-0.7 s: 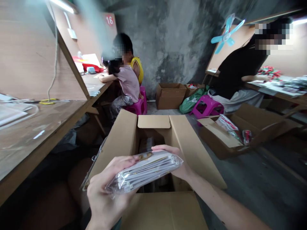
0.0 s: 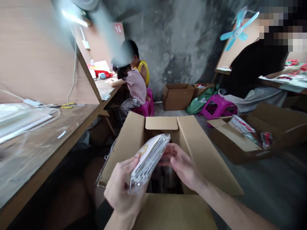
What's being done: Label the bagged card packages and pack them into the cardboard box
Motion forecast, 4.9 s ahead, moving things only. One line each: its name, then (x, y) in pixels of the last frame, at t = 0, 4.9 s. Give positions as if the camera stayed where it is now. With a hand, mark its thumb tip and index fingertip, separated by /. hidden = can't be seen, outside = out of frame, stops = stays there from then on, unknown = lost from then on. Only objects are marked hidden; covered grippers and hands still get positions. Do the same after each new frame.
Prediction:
left hand: (148, 169)/(140, 163) (137, 197)/(141, 151)
right hand: (166, 164)/(162, 147) (165, 150)/(163, 149)

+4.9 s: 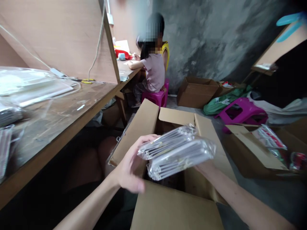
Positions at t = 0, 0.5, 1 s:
bagged card package: (166, 141) (129, 124) (130, 133)
bagged card package: (182, 158) (171, 154) (165, 151)
left hand: (152, 189)/(158, 141) (140, 137)/(133, 127) (134, 140)/(130, 133)
right hand: (180, 145)/(176, 143) (162, 137)/(162, 135) (169, 149)/(168, 145)

